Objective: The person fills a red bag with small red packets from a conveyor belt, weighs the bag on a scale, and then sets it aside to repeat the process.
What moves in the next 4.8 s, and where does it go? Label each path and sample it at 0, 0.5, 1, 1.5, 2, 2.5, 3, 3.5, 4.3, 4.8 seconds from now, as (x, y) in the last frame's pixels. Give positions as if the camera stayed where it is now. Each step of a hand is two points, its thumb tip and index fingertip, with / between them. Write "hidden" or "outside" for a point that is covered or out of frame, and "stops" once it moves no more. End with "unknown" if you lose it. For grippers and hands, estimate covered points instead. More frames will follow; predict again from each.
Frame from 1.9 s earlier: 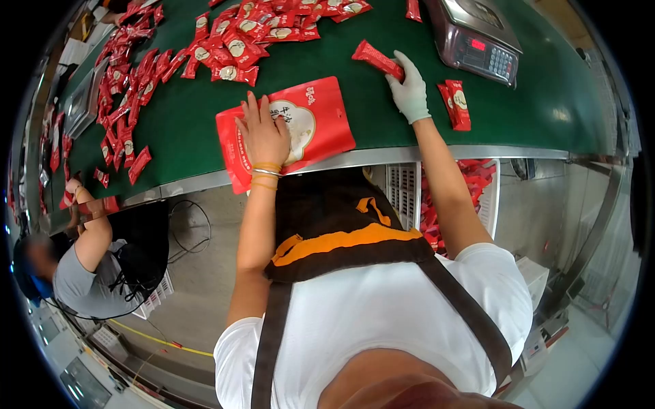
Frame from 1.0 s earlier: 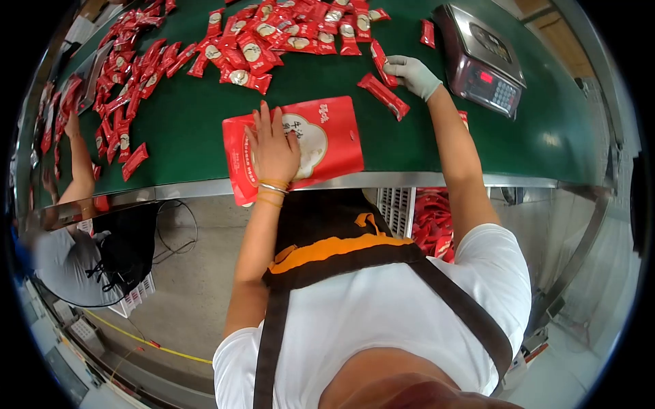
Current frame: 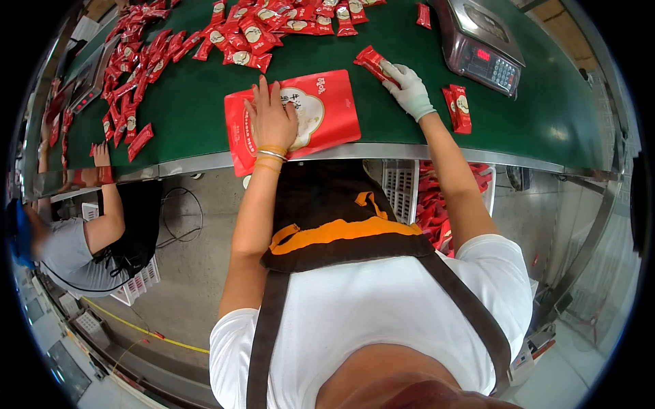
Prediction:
small red packet: (372, 65) (366, 103) hidden hidden hidden hidden hidden hidden hidden hidden
small red packet: (378, 62) (365, 98) hidden hidden hidden hidden hidden hidden hidden hidden
bunch of small red packets: hidden hidden hidden (347, 20) (348, 13) (389, 68) (386, 77) (366, 113) hidden hidden
left hand: (288, 100)/(274, 81) (289, 98)/(272, 79) (288, 98)/(271, 74) (293, 101)/(278, 81) (292, 101)/(277, 81) (286, 99)/(276, 80) (274, 102)/(267, 83) (278, 101)/(264, 84) stops
right hand: (386, 79)/(381, 61) (370, 109)/(362, 86) (309, 128)/(301, 123) (343, 5)/outside (345, 20)/(352, 3) (395, 61)/(391, 56) (391, 96)/(391, 70) (374, 124)/(365, 101) (322, 32)/(326, 35) (266, 33)/(265, 12)

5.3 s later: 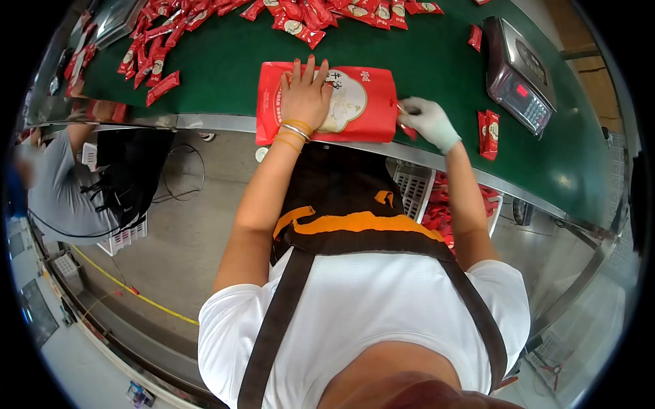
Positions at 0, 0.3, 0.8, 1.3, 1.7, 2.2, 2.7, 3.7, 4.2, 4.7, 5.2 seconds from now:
large red snack bag: (326, 103) (323, 101) (319, 99) (344, 93) (476, 37) (544, 80) (544, 80) (508, 63) (364, 115) (409, 34) outside
left hand: (329, 83)/(323, 59) (329, 85)/(321, 60) (347, 75)/(343, 56) (380, 58)/(373, 58) (360, 88)/(360, 74) (346, 99)/(343, 87) (345, 100)/(343, 89) (337, 91)/(335, 81) (308, 86)/(302, 80) outside unknown
right hand: (404, 117)/(400, 108) (347, 123)/(335, 92) (328, 117)/(318, 95) (378, 89)/(372, 70) (502, 60)/(506, 52) (547, 137)/(534, 128) (513, 143)/(505, 138) (516, 61)/(509, 58) (434, 113)/(418, 103) (445, 66)/(422, 44) (425, 59)/(442, 55)

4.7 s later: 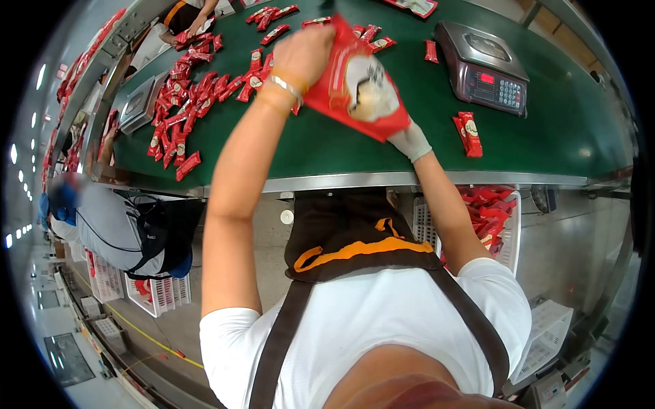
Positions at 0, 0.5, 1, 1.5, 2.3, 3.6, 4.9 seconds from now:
large red snack bag: (356, 84) (287, 23) hidden hidden hidden hidden hidden
small red packet: hidden (390, 73) (388, 63) (474, 47) (473, 48) (400, 119) (400, 119)
small red packet: hidden hidden (381, 84) (381, 84) (381, 84) (422, 60) (468, 49)
left hand: (333, 39)/(329, 33) outside (249, 156)/(246, 152) (349, 165)/(346, 146) (353, 167)/(352, 149) stops
right hand: (401, 95)/(380, 84) (394, 94)/(410, 84) (389, 72)/(395, 65) (490, 46)/(495, 41) (483, 50)/(497, 43) (432, 64)/(433, 53) (521, 71)/(516, 76)

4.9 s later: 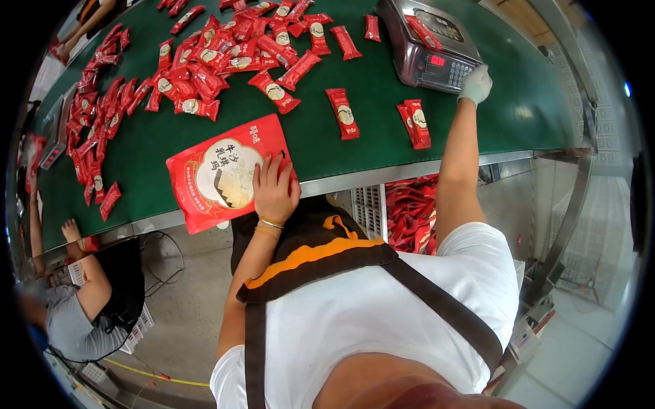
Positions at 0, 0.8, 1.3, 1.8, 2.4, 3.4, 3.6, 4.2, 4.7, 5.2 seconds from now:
small red packet: (343, 113) (343, 113) (343, 113) (343, 113) (340, 103) (369, 136) (348, 124) (424, 32) (350, 95) (335, 98)
small red packet: (423, 32) (373, 33) (408, 112) (404, 109) (436, 129) stops
small red packet: (274, 91) (274, 91) (274, 91) (274, 91) (274, 91) (274, 91) (274, 91) (414, 24) (444, 43) (444, 43)
right hand: (483, 63)/(474, 64) (379, 60)/(379, 39) (388, 118)/(412, 95) (398, 124)/(415, 89) (338, 119)/(336, 93) (371, 155)/(370, 126) (353, 138)/(351, 109) (416, 41)/(428, 37) (355, 106)/(363, 83) (343, 106)/(350, 87)

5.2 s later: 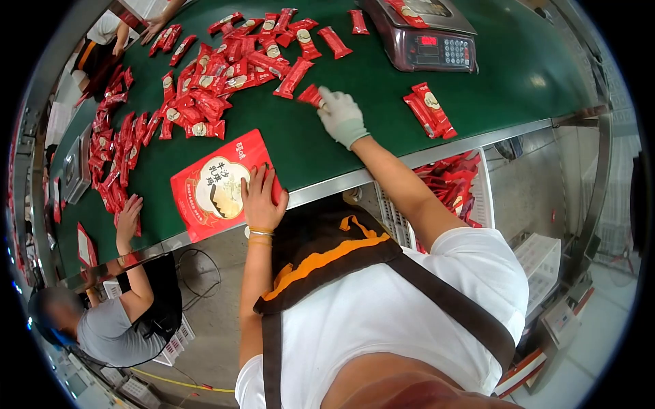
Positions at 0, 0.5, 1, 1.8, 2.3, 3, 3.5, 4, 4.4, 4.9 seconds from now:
small red packet: (313, 97) (399, 4) (310, 85) (330, 45) (345, 47) (323, 83) (395, 17) (362, 39) (325, 147) (325, 147)
small red packet: (407, 12) (390, 6) (292, 99) (302, 137) (298, 151) (301, 152) (288, 152) (290, 146) (283, 147) (283, 147)
small red packet: (294, 78) (294, 78) (294, 78) (317, 45) (414, 18) (414, 18) (386, 17) (306, 144) stops
small red packet: (335, 42) (335, 42) (335, 42) (335, 42) (335, 42) (335, 42) (335, 42) (335, 42) (335, 42) outside
left hand: (283, 188)/(272, 168) (282, 188)/(270, 168) (281, 189)/(270, 169) (298, 156)/(291, 135) (297, 170)/(287, 152) (298, 171)/(290, 151) (289, 170)/(285, 148) (316, 168)/(297, 144) (317, 169)/(302, 144) (319, 170)/(305, 145)
right hand: (323, 104)/(325, 83) (393, 7)/(407, 0) (316, 95)/(315, 74) (333, 54)/(341, 34) (352, 61)/(361, 35) (333, 89)/(333, 71) (390, 31)/(403, 23) (362, 55)/(366, 42) (328, 80)/(327, 66) outside

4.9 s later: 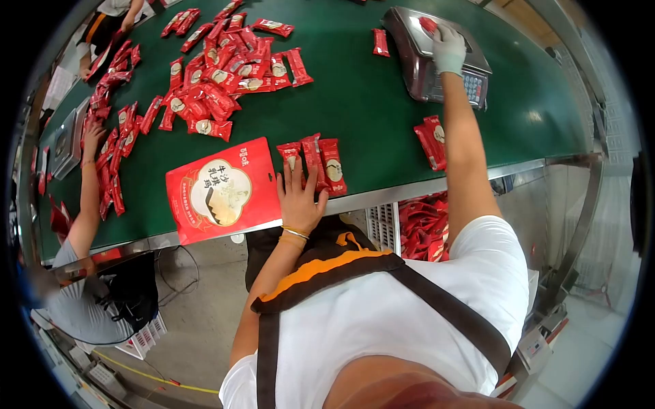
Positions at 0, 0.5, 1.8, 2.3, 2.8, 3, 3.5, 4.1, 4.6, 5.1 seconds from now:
small red packet: (430, 27) (401, 160) stops
small red packet: (381, 42) (381, 42) (381, 42) (358, 24) (435, 46) (435, 46) (428, 42) (346, 149) stops
small red packet: (298, 66) (298, 66) (298, 66) (298, 66) (298, 66) (298, 66) (298, 66) (298, 66) (351, 19) (428, 41)
right hand: (430, 30)/(430, 25) (506, 77)/(501, 76) (393, 123)/(396, 115) (366, 32)/(367, 17) (485, 54)/(483, 48) (499, 71)/(493, 69) (437, 36)/(445, 27) (316, 87)/(325, 78) (353, 25)/(358, 20) (495, 58)/(486, 59)

